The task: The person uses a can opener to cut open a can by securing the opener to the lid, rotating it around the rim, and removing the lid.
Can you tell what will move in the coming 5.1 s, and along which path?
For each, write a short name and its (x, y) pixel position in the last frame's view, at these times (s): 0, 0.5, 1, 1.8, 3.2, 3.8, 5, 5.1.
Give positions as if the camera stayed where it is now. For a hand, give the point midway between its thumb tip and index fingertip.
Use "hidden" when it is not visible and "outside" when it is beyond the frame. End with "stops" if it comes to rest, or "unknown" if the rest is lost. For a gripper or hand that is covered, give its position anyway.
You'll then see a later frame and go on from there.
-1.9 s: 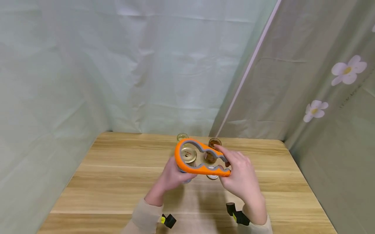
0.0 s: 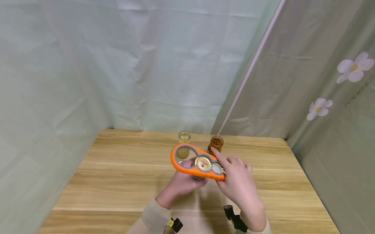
orange jar opener: (198, 162) (196, 162) (196, 164) (198, 166) (199, 168) (207, 157) (217, 147) (218, 148)
glass jar with blue label: (200, 173) (198, 173) (199, 175) (200, 178) (201, 180) (198, 174) (179, 162) (176, 159)
gold lid with white underside: (203, 164) (201, 163) (202, 165) (203, 167) (205, 169) (211, 158) (222, 150) (221, 151)
left hand: (203, 172) (202, 171) (204, 173) (205, 173) (206, 182) (203, 181) (184, 168) (180, 166)
right hand: (209, 163) (209, 165) (210, 166) (210, 167) (211, 167) (218, 162) (223, 155) (224, 156)

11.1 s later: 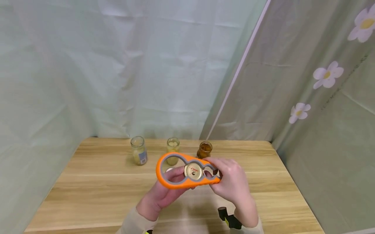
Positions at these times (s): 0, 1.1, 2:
orange jar opener: (187, 171) (185, 177) (195, 164)
gold lid with white underside: (194, 172) (190, 176) (146, 158)
left hand: (185, 168) (182, 174) (145, 158)
right hand: (199, 168) (196, 169) (205, 161)

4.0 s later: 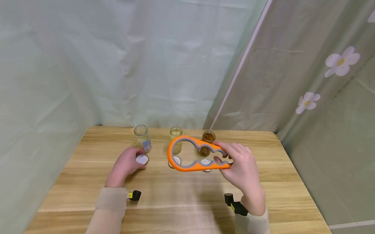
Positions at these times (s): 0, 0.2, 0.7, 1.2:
orange jar opener: (198, 155) (199, 154) (213, 143) (250, 143)
left hand: (139, 161) (139, 161) (135, 158) (125, 152)
right hand: (209, 151) (211, 151) (222, 147) (252, 156)

